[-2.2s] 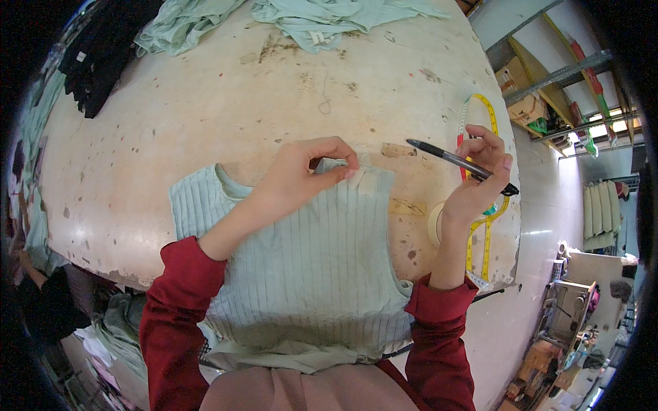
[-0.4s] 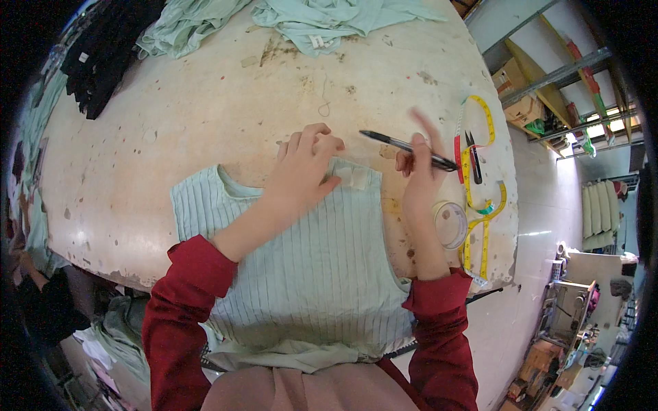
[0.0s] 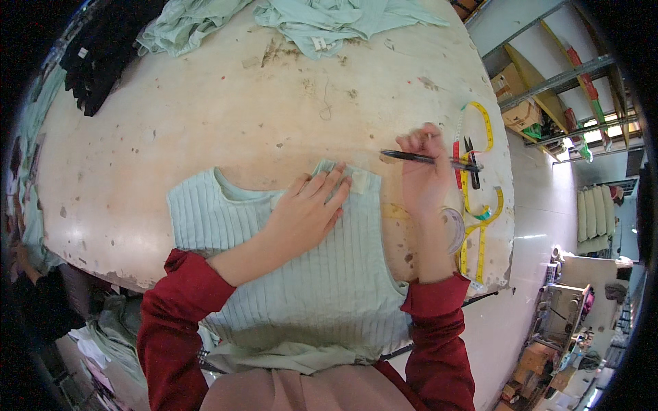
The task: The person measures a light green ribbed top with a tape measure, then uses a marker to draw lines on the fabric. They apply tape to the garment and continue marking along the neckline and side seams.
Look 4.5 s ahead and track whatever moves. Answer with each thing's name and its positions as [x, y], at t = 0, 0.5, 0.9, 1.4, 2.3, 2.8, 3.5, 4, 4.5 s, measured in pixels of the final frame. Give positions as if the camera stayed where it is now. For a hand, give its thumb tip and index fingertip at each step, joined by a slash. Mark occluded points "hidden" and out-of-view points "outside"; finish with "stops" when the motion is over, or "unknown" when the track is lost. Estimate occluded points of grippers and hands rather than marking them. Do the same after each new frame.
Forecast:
black pen: [430, 159] [446, 158] [445, 158] [406, 175] [393, 196] [396, 177] [388, 179] [408, 162] [389, 158]
left hand: [336, 211]/[346, 181] [335, 209]/[344, 179] [334, 211]/[345, 180] [361, 210]/[357, 196] [334, 194]/[332, 185] [334, 182]/[330, 176] [328, 170]/[330, 166] [322, 181]/[321, 154] [342, 249]/[335, 192]
right hand: [448, 132]/[426, 127] [503, 146]/[458, 163] [497, 142]/[456, 162] [461, 145]/[428, 182] [365, 181]/[363, 185] [381, 154]/[373, 165] [370, 158]/[360, 164] [402, 142]/[382, 133] [340, 153]/[352, 164]

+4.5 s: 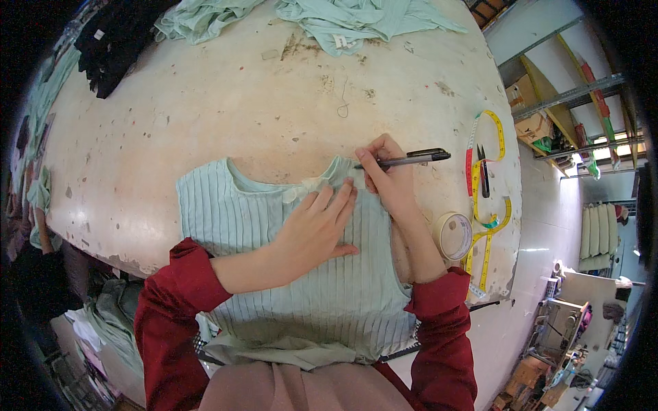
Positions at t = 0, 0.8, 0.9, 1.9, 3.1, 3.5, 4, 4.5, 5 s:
black pen: [403, 160] [458, 164] [473, 174] [415, 164] [428, 167] [417, 166] [419, 167] [416, 183] [425, 192]
left hand: [350, 248]/[347, 190] [354, 254]/[359, 189] [353, 255]/[362, 189] [357, 252]/[367, 185] [360, 250]/[369, 184] [357, 252]/[365, 188] [359, 247]/[365, 186] [336, 169]/[328, 160] [349, 183]/[339, 173]
right hand: [355, 152]/[366, 164] [426, 139]/[412, 156] [439, 155]/[424, 171] [371, 155]/[384, 172] [387, 151]/[397, 172] [378, 156]/[389, 173] [384, 150]/[390, 172] [378, 164]/[386, 154] [371, 176]/[384, 156]

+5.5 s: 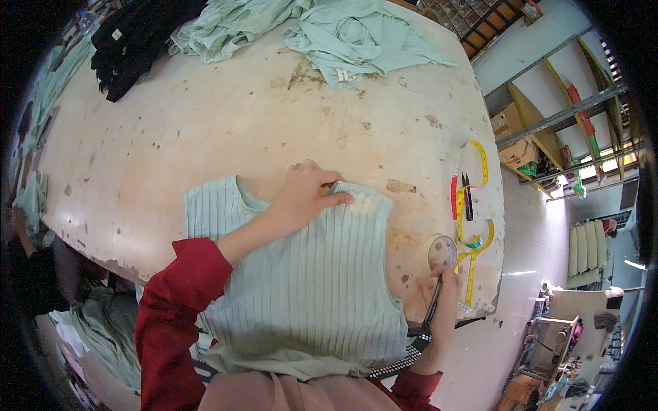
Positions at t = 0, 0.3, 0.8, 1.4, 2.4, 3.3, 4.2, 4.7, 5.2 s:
black pen: [434, 298] [464, 316] [440, 282] [461, 284] [445, 258] [451, 313] [426, 232] [366, 182] [343, 197]
roll of masking tape: [440, 254] [425, 276] [394, 284] [392, 263] [387, 257] [371, 265] [450, 236] stops
left hand: [349, 203]/[336, 188] [376, 265]/[385, 222] [387, 287]/[397, 270] [390, 303]/[408, 272] [372, 292]/[388, 273] [368, 326]/[384, 326] [332, 241]/[336, 206] [332, 244]/[337, 219] [334, 259]/[341, 223]
right hand: [427, 276]/[436, 272] [435, 297]/[453, 288] [425, 272]/[426, 260] [429, 261]/[421, 250] [414, 248]/[416, 234] [427, 261]/[436, 265] [416, 216]/[422, 200] [354, 192]/[352, 181] [349, 198]/[345, 183]

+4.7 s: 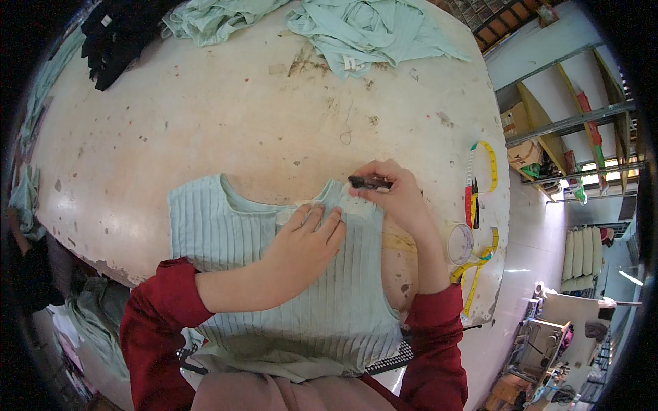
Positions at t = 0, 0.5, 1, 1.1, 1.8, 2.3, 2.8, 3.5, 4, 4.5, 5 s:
black pen: [370, 183] [343, 198] [432, 180] [414, 173] [387, 183] [390, 197] [392, 197] [350, 204] [351, 204] [467, 233] [440, 289]
roll of masking tape: [460, 242] [460, 242] [460, 242] [460, 242] [460, 242] [460, 242] [460, 242] [460, 242] [460, 242] [446, 239] [434, 236]
left hand: [330, 249]/[337, 222] [332, 264]/[341, 227] [335, 261]/[343, 213] [336, 259]/[344, 210] [341, 256]/[344, 210] [330, 189]/[328, 176] [327, 186]/[328, 181] [333, 186]/[326, 185] [331, 188]/[324, 188] [332, 175]/[324, 187] [335, 193]/[330, 181]
right hand: [356, 194]/[355, 181] [350, 199]/[347, 183] [418, 143]/[395, 147] [404, 146]/[381, 157] [341, 176]/[357, 188] [357, 165]/[357, 166] [344, 184]/[353, 168] [345, 179]/[353, 165] [339, 180]/[352, 166] [447, 199]/[436, 202] [434, 254]/[448, 253]

